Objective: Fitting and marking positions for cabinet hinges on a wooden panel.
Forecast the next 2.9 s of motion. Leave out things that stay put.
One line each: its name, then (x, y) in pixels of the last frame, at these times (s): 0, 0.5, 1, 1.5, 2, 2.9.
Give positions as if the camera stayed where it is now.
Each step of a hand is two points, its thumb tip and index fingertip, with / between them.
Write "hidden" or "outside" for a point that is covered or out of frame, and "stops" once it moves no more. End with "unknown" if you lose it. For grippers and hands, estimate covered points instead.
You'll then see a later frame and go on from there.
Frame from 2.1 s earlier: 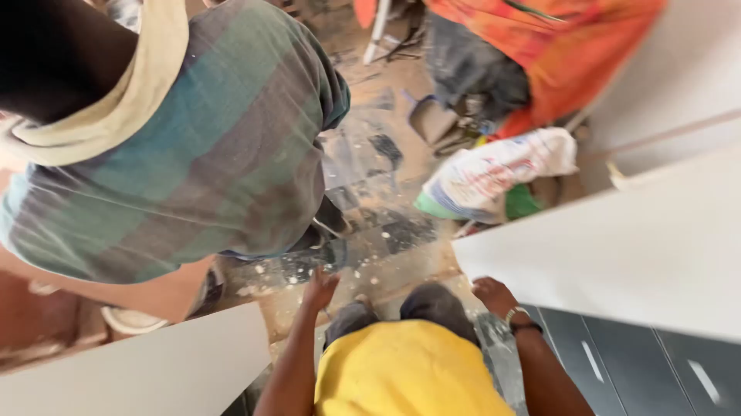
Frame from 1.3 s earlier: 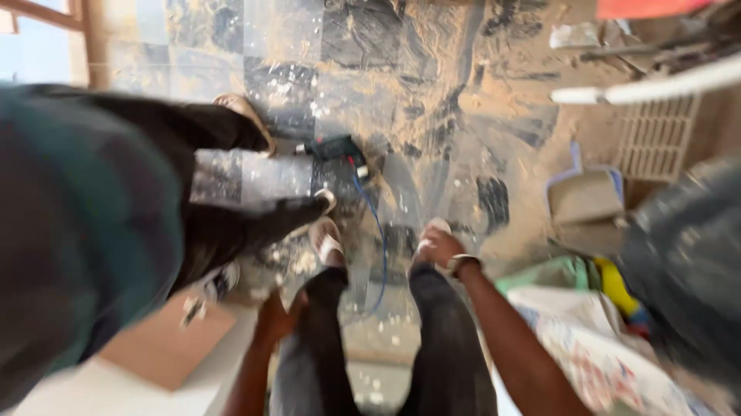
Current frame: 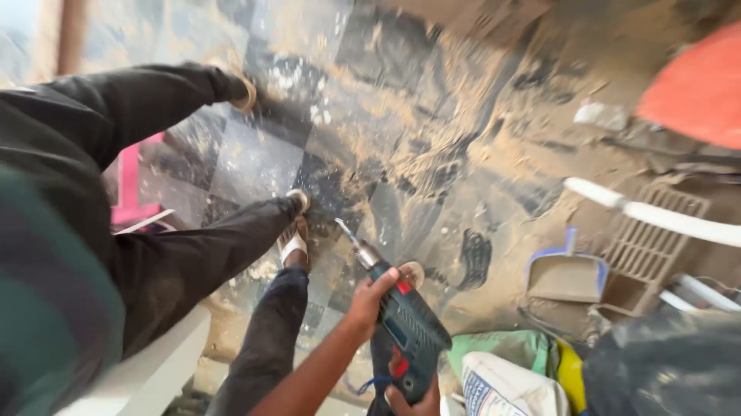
dark teal corded power drill: (408, 324) outside outside outside outside (175, 355)
left hand: (394, 277)/(402, 278) (273, 347)/(319, 345) (54, 333)/(83, 354) outside outside (187, 324)/(197, 325)

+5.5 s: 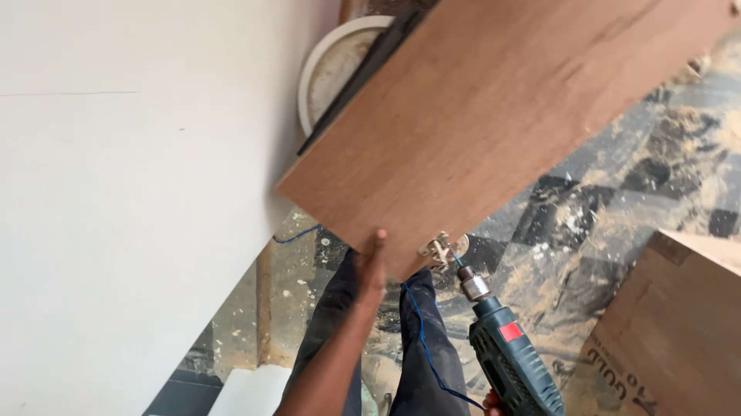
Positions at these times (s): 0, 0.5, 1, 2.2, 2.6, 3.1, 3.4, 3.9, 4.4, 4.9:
dark teal corded power drill: hidden (554, 383) outside (516, 382) (497, 316) (494, 287) (493, 287) (496, 285) (504, 285) (507, 284)
brown plywood cabinet door panel: (492, 116) (490, 217) hidden (549, 226) stops
metal concealed cabinet hinge: hidden outside hidden (635, 319) (635, 319) hidden hidden hidden hidden hidden
left hand: (380, 238)/(374, 229) (335, 378)/(302, 319) unknown

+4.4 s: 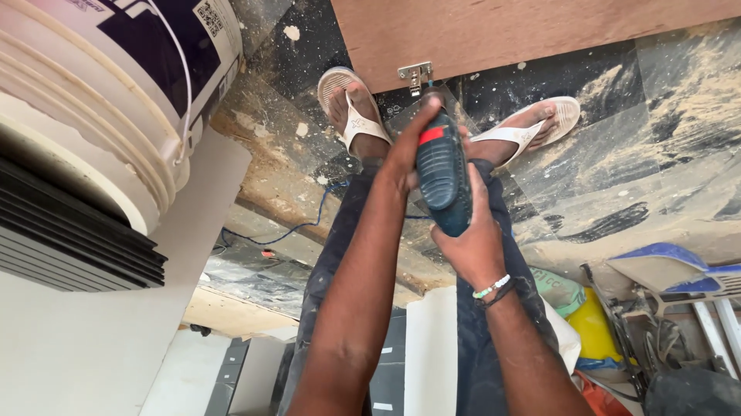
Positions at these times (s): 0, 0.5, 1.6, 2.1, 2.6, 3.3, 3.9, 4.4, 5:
dark teal corded power drill: (441, 168) (444, 165) (452, 161) (458, 164) (444, 166) (450, 168) (444, 170) (484, 196) (482, 212)
left hand: (437, 107)/(455, 125) (439, 131)/(456, 142) (435, 121)/(457, 134) (441, 127)/(459, 132) (439, 123)/(458, 137) (446, 121)/(456, 131) (441, 126)/(451, 138) (438, 109)/(464, 109) (428, 103)/(440, 104)
right hand: (436, 227)/(478, 164) (463, 201)/(459, 160) (433, 223)/(476, 160) (441, 224)/(483, 162) (428, 225)/(477, 161) (437, 221)/(461, 170) (422, 226)/(472, 164) (468, 262)/(508, 192) (482, 282)/(509, 203)

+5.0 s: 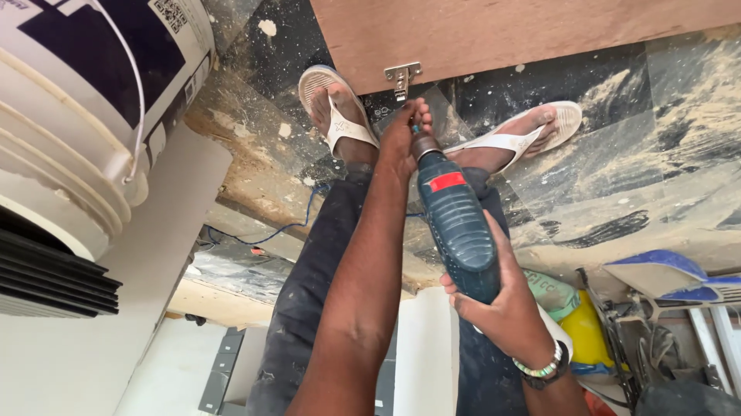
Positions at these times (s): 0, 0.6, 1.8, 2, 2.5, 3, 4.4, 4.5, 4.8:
dark teal corded power drill: (456, 222) (395, 197) (404, 179) (399, 181) (389, 177) (396, 175) (401, 178) (407, 177) (392, 191)
left hand: (411, 98)/(423, 99) (378, 109)/(395, 117) (374, 93)/(409, 120) (372, 95)/(409, 121) (363, 94)/(401, 121) (381, 86)/(407, 111) (368, 86)/(412, 118) (374, 84)/(404, 109) (391, 70)/(401, 91)
right hand: (454, 296)/(484, 213) (397, 262)/(428, 188) (391, 242)/(425, 167) (387, 242)/(423, 168) (384, 244)/(411, 165) (388, 242)/(422, 162) (380, 237)/(420, 168) (383, 243)/(424, 171) (388, 252)/(423, 178)

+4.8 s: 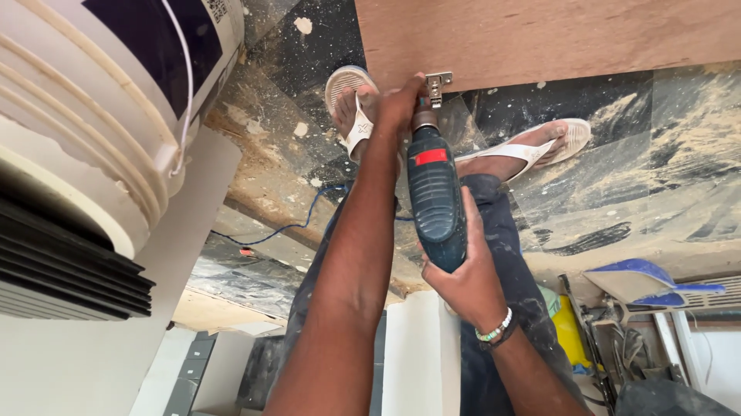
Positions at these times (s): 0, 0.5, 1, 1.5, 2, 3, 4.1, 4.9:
dark teal corded power drill: (435, 196) (461, 259) (681, 339) outside outside outside outside outside
left hand: (419, 75)/(426, 96) (397, 95)/(403, 105) (442, 151)/(434, 170) outside/(733, 181) outside outside outside outside
right hand: (428, 258)/(467, 186) (454, 338)/(494, 257) outside/(666, 365) outside outside outside outside outside

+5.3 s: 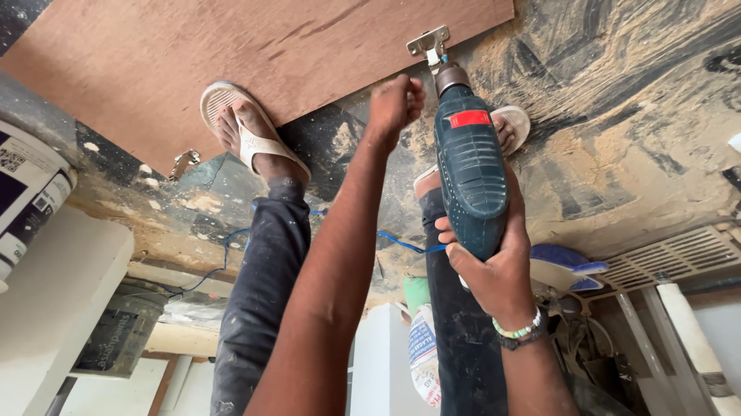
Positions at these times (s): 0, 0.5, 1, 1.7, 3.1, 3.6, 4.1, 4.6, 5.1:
dark teal corded power drill: (470, 165) (473, 160) (462, 159) (518, 166) (542, 162) (545, 160) (567, 162) (575, 174) (504, 208)
metal concealed cabinet hinge: (431, 47) (431, 47) (423, 54) (429, 50) (433, 46) (409, 48) (416, 88) (401, 87) (401, 117)
left hand: (408, 78)/(419, 87) (423, 88)/(425, 102) (428, 85)/(424, 91) (451, 68)/(433, 89) (455, 71)/(435, 95) (436, 72)/(416, 98) (428, 113)/(409, 131) (405, 105)/(400, 103) (388, 122)/(392, 114)
right hand: (452, 244)/(503, 163) (455, 234)/(501, 161) (441, 233)/(493, 158) (483, 248)/(509, 203) (507, 238)/(543, 185) (513, 238)/(553, 181) (528, 236)/(581, 177) (552, 239)/(597, 182) (531, 268)/(547, 201)

